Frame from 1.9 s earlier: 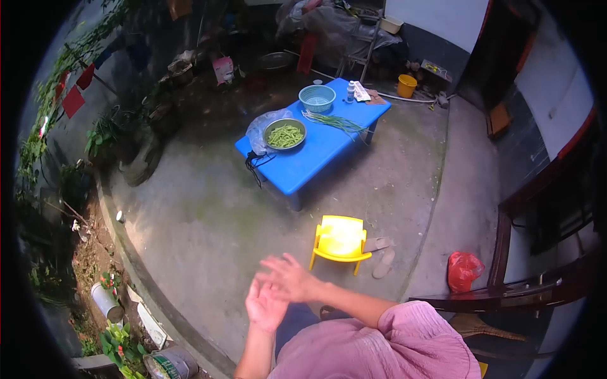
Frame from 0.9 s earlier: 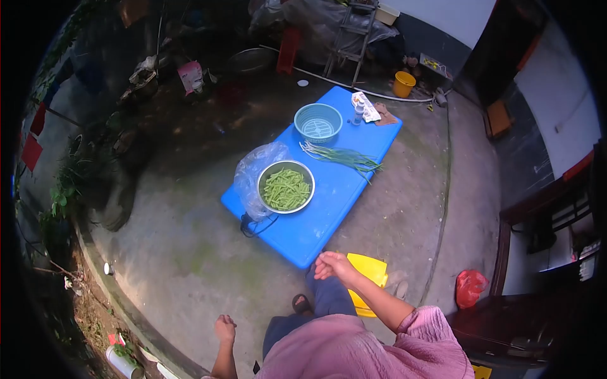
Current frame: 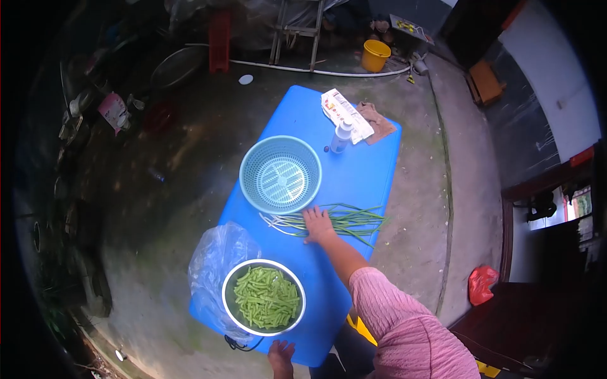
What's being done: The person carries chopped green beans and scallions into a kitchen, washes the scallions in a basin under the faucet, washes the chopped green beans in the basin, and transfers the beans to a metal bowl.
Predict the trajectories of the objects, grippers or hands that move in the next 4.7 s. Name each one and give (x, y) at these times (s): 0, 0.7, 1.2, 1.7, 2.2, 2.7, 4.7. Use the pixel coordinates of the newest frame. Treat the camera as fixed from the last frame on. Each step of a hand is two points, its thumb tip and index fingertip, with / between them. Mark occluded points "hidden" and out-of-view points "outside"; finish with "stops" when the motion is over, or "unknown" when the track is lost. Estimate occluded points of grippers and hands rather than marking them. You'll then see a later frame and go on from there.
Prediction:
metal bowl of chopped green beans: (264, 298) (264, 297) (264, 297) (270, 311) (267, 305) (287, 281) hidden
bunch of scallions: (324, 223) (345, 219) (317, 234) (431, 289) (437, 304) (451, 260) hidden
light blue plastic colander: (281, 175) (281, 175) (291, 185) (436, 237) (467, 267) (465, 210) hidden
left hand: (271, 342)/(278, 340) (267, 326)/(273, 324) (267, 325)/(272, 323) (264, 339)/(269, 332) (270, 333)/(266, 327) (290, 319)/(282, 314) unknown
right hand: (309, 234)/(306, 211) (338, 203)/(345, 203) (316, 208)/(318, 211) (445, 267)/(444, 269) (463, 289)/(460, 291) (467, 238)/(467, 239) unknown

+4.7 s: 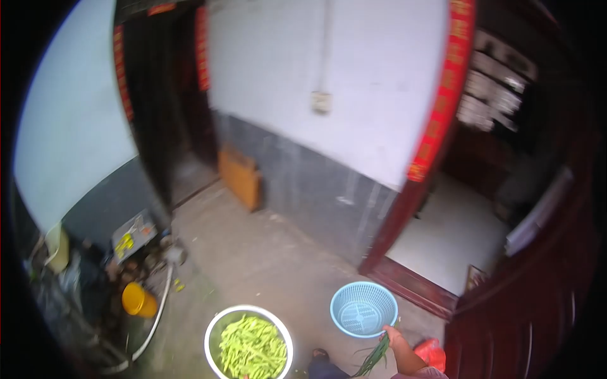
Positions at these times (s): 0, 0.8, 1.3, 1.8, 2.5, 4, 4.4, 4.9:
metal bowl of chopped green beans: hidden (192, 226) (166, 192) (162, 155) (159, 127) (111, 144) (95, 162) (74, 191)
bunch of scallions: hidden (265, 218) (225, 174) (199, 152) (197, 134) (136, 129) (112, 140) (92, 154)
light blue plastic colander: hidden (246, 197) (219, 159) (194, 148) (189, 134) (125, 132) (101, 147) (83, 163)

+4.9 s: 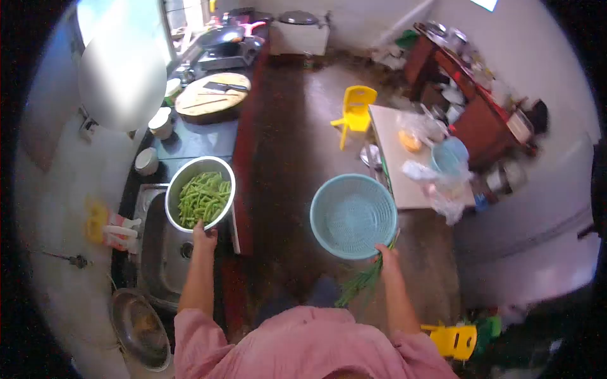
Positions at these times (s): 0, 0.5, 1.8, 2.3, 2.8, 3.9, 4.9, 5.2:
metal bowl of chopped green beans: (201, 195) (197, 177) (192, 172) (196, 167) stops
bunch of scallions: (370, 275) (312, 152) (235, 166) (240, 161) (192, 172) (174, 213) (176, 216) (172, 240)
light blue plastic colander: (353, 216) (271, 122) (201, 99) stops
large stainless steel basin: (140, 329) (140, 329) (155, 326) (177, 287) (176, 269) stops
tan loofah sponge: (145, 325) (145, 325) (156, 323) (179, 291) (175, 270) (131, 277) (134, 301) (134, 301)
left hand: (200, 219)/(206, 217) (200, 192)/(204, 193) (185, 339)/(186, 338) (204, 313)/(205, 314) (193, 294)/(195, 295) (133, 284)/(125, 283) (158, 245)/(161, 243) (150, 238)/(156, 238)
right hand: (378, 246)/(379, 248) (302, 128)/(304, 130) (219, 158)/(220, 154) (224, 152)/(225, 149) (186, 175)/(187, 173) (167, 215)/(168, 213) (169, 219)/(168, 216) (170, 244)/(163, 237)

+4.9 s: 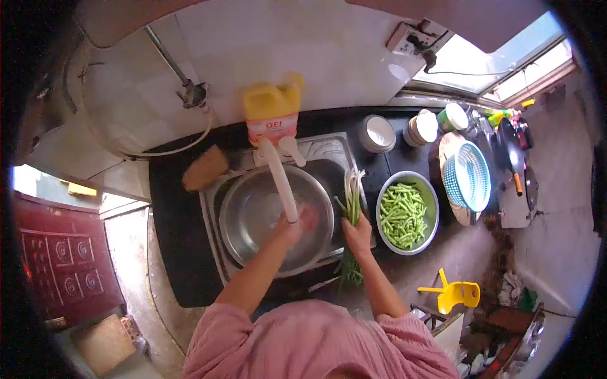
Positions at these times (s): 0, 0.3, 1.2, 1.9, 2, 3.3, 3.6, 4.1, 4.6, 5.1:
bunch of scallions: (353, 227) (320, 228) (308, 242) (299, 233) (279, 232) (283, 228) (278, 229) (276, 231) stops
left hand: (302, 203)/(306, 202) (315, 206)/(317, 211) (280, 212)/(283, 209) (250, 208)/(256, 222) (228, 213)/(232, 231) (278, 215)/(280, 214) (269, 217)/(271, 215) (276, 238)/(271, 229) (278, 228)/(275, 227) (274, 232)/(272, 226)
right hand: (346, 218)/(348, 212) (313, 227)/(317, 210) (271, 212)/(270, 206) (287, 236)/(291, 229) (269, 232)/(270, 224) (290, 218)/(288, 214) (281, 220)/(281, 218) (281, 218)/(280, 215) (282, 224)/(280, 218) (280, 225)/(279, 220)

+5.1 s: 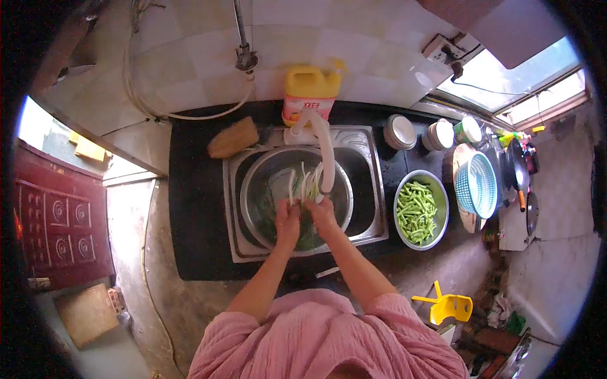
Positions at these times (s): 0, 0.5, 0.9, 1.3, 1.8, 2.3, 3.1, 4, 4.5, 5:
bunch of scallions: (302, 210) (304, 210) (302, 211) (305, 209) (304, 218) (311, 200) (305, 217) (310, 218) (315, 223) (293, 205)
left hand: (298, 206)/(296, 201) (301, 200)/(303, 199) (299, 200)/(300, 199) (311, 203)/(312, 198) (319, 198)/(320, 199) (290, 177)/(300, 187) (280, 199)/(287, 189) (311, 198)/(313, 193) (324, 201)/(320, 197) (254, 172)/(266, 200)
right hand: (306, 200)/(304, 196) (308, 208)/(306, 209) (307, 203)/(303, 205) (311, 197)/(308, 198) (315, 175)/(311, 171) (320, 208)/(318, 197) (315, 214)/(313, 210) (327, 195)/(325, 189) (307, 194)/(306, 181) (309, 222)/(307, 205)

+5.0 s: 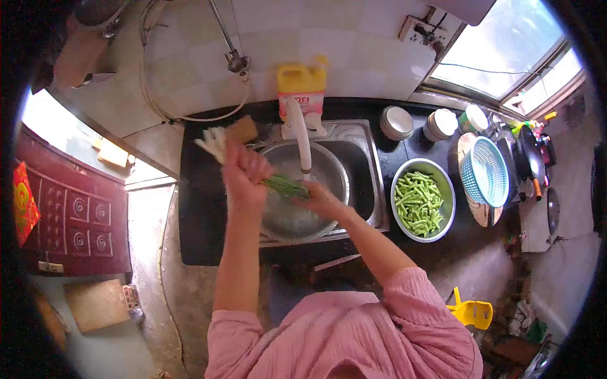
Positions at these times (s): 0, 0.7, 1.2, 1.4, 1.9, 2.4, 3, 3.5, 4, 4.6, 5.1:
bunch of scallions: (272, 180) (277, 224) (272, 217) (289, 192) (280, 219) (289, 217) (308, 207) (314, 210) (296, 186) (296, 194) (294, 191)
large stainless steel basin: (297, 191) (295, 191) (287, 197) (282, 207) (289, 188) (302, 190) stops
left hand: (230, 143)/(239, 166) (235, 203)/(236, 198) (244, 188)/(239, 184) (269, 160)/(257, 158) (244, 190)/(237, 185) (272, 189)/(270, 186) (310, 183)/(309, 177) (313, 182)/(306, 179) (282, 143)/(282, 166) (286, 175)/(290, 180) (290, 170)/(289, 169)
right hand: (295, 202)/(294, 187) (342, 194)/(349, 188) (321, 209)/(326, 209) (309, 214)/(310, 217) (337, 193)/(341, 193) (359, 193)/(356, 191) (319, 173)/(313, 171) (295, 171)/(297, 153) (295, 201)/(294, 186) (319, 184)/(314, 168) (333, 160)/(327, 136)

